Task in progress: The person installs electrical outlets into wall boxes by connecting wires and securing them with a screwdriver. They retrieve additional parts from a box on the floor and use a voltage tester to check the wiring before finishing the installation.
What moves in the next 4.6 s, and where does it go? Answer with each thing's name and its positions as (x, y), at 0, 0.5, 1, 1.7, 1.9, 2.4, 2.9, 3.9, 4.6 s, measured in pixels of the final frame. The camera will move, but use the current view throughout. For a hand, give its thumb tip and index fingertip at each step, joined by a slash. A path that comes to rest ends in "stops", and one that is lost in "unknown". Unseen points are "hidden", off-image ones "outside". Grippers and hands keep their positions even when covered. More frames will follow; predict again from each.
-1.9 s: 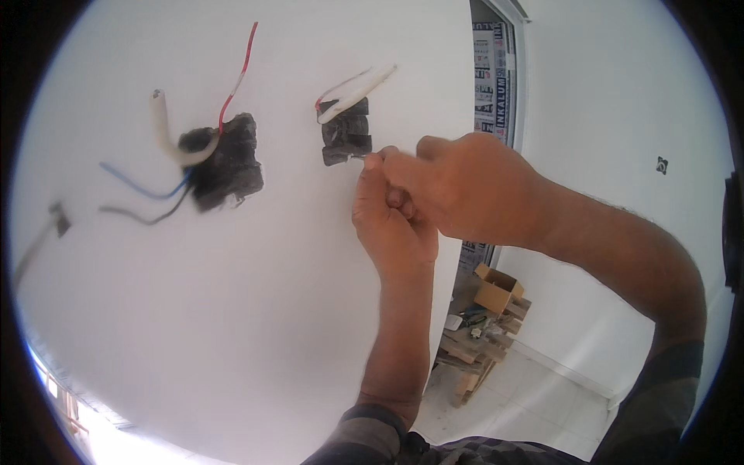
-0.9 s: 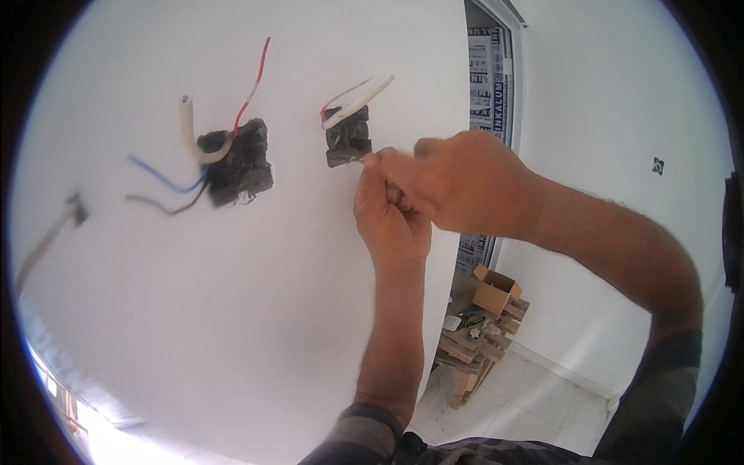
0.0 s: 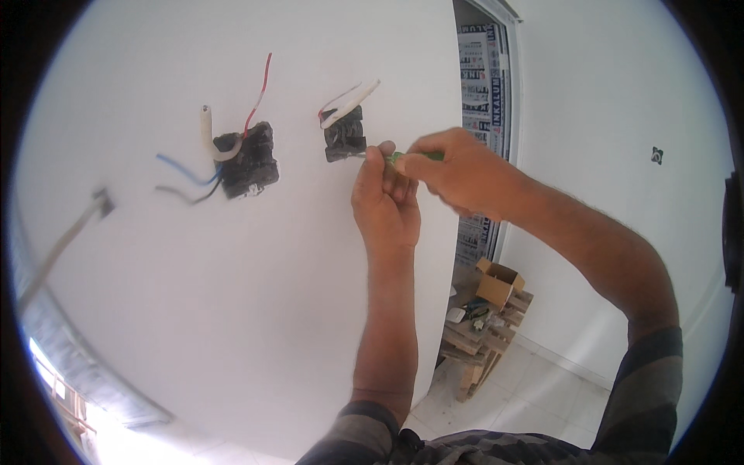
left hand: (366, 152)/(390, 150) (364, 155)/(387, 150) (367, 154)/(390, 154) (366, 152)/(383, 155) (362, 153)/(379, 154) (370, 156)/(389, 155) (363, 154)/(376, 158) (362, 153)/(378, 155) (366, 155)/(383, 156)
right hand: (408, 168)/(417, 180) (411, 174)/(411, 158) (409, 175)/(410, 165) (410, 178)/(415, 194) (409, 184)/(410, 162) (416, 182)/(406, 168) (420, 183)/(419, 172) (412, 175)/(411, 173) (419, 166)/(416, 155)

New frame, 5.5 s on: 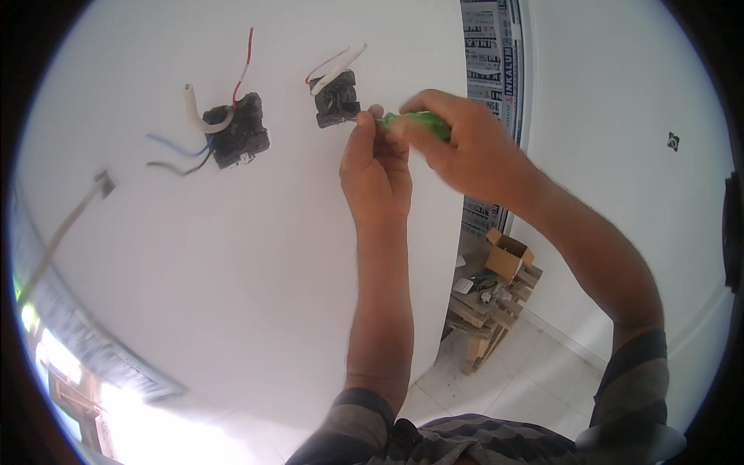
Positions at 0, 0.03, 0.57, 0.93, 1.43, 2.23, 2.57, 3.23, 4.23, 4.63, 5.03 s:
green-handled tester screwdriver: (393, 120) (395, 118) (393, 113) (439, 108) (396, 95) hidden hidden (363, 80) (361, 81) (367, 79) (351, 95)
left hand: (360, 116)/(378, 108) (359, 115)/(377, 107) (349, 114)/(361, 102) (339, 114)/(351, 101) (359, 239)/(376, 242) (409, 362)/(416, 368) (407, 376)/(413, 381) (412, 385)/(416, 392) (429, 373)/(425, 375) (426, 360)/(424, 359) (428, 353)/(430, 351)
right hand: (411, 141)/(408, 124) (412, 142)/(408, 123) (419, 125)/(407, 117) (451, 127)/(443, 101) (395, 101)/(405, 96) (363, 102)/(360, 97) (371, 89)/(369, 84) (365, 95)/(363, 96) (366, 91)/(359, 86) (372, 91)/(372, 89) (355, 105)/(350, 101)

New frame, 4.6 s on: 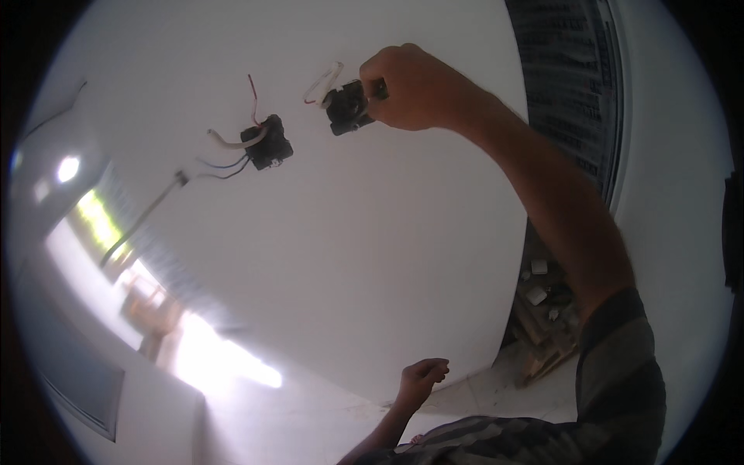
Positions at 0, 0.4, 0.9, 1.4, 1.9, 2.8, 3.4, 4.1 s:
green-handled tester screwdriver: (377, 93) (368, 108) (348, 106) (425, 81) (414, 97) (374, 91) (385, 82) (383, 85)
left hand: (444, 364)/(446, 362) (443, 358)/(450, 357) (451, 365)/(453, 360) (428, 292)/(438, 287) (385, 141)/(392, 136) (358, 95)/(368, 82) (364, 95)/(376, 72) (355, 88)/(368, 73)
right hand: (382, 105)/(384, 102) (371, 118)/(369, 114) (370, 108)/(366, 107) (434, 87)/(431, 78) (419, 102)/(413, 91) (384, 97)/(385, 96) (383, 93)/(380, 85) (371, 93)/(367, 87)

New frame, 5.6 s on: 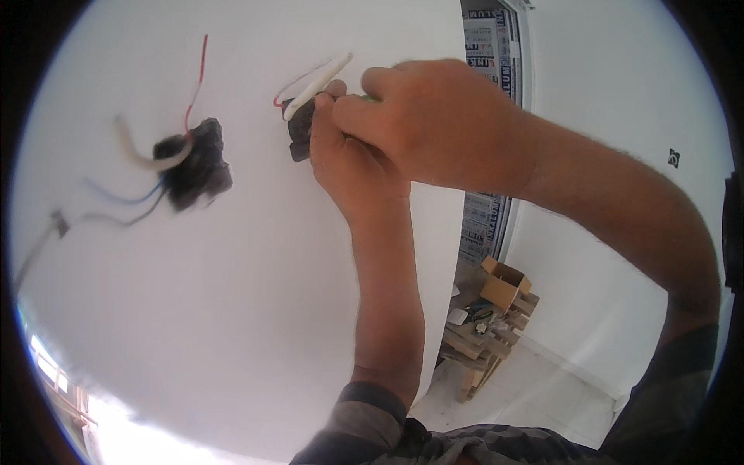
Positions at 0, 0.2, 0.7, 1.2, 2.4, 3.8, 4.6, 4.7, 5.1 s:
green-handled tester screwdriver: hidden (366, 98) (361, 105) (359, 100) (382, 99) (381, 90) (353, 87) (349, 86) (370, 83)
right hand: (361, 124)/(348, 104) (376, 103)/(378, 95) (379, 107)/(381, 104) (374, 102)/(376, 101) (383, 100)/(372, 96) (370, 105)/(364, 95) (385, 110)/(378, 98) (367, 85)/(358, 79) (384, 112)/(377, 95)

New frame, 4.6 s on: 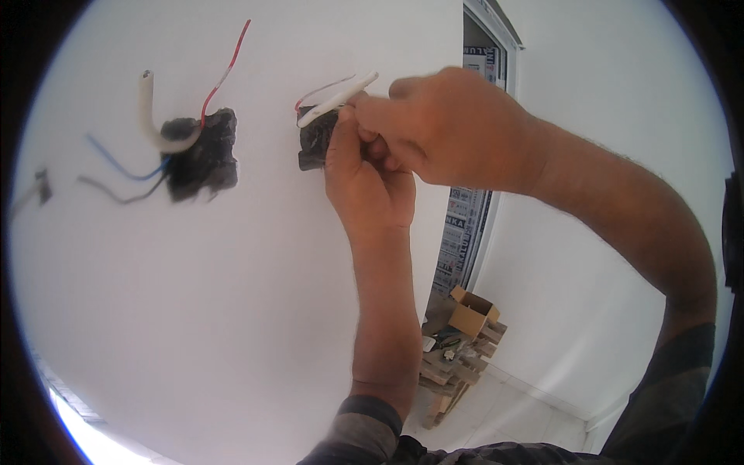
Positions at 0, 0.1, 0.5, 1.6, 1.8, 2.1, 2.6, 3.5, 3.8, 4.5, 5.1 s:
green-handled tester screwdriver: (366, 105) (363, 104) (381, 104) (381, 114) (363, 109) (373, 113) (403, 101) (389, 111) (390, 112) (383, 106) (394, 105)
left hand: (343, 115)/(358, 103) (334, 108)/(348, 99) (340, 106)/(353, 98) (346, 112)/(355, 98) (337, 111)/(347, 96) (334, 112)/(352, 98) (338, 107)/(349, 95) (333, 111)/(349, 96) (345, 116)/(361, 100) (329, 108)/(343, 94) (336, 110)/(343, 94)
right hand: (395, 131)/(388, 119) (383, 105)/(373, 98) (392, 133)/(387, 116) (405, 125)/(409, 111) (386, 123)/(405, 138) (393, 118)/(413, 122) (389, 110)/(401, 111) (401, 127)/(409, 115) (395, 124)/(411, 109) (415, 102)/(425, 129) (421, 116)/(416, 107)

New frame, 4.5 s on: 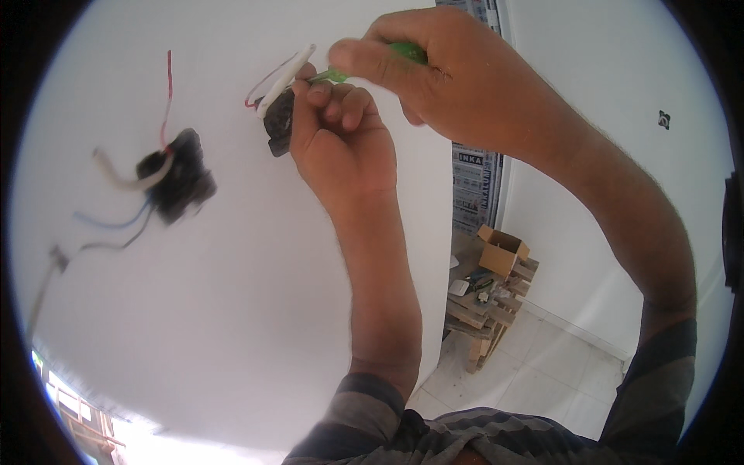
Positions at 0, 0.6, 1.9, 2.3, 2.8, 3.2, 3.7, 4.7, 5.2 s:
green-handled tester screwdriver: (337, 73) (353, 67) hidden hidden (472, 122) (525, 301) (510, 298) (489, 293) (506, 309)
left hand: (292, 86)/(303, 68) (301, 86)/(304, 68) (249, 92)/(249, 89) (254, 110)/(251, 112) (336, 149)/(355, 133) (456, 296)/(459, 300) (465, 339)/(466, 345) (472, 333)/(470, 340) (477, 310)/(471, 312)
right hand: (342, 70)/(382, 87) (373, 75)/(370, 66) (330, 127)/(336, 121) (321, 122)/(329, 121) (474, 162)/(478, 150) (517, 304)/(517, 307) (484, 315)/(484, 316) (482, 290)/(484, 292) (498, 311)/(496, 313)

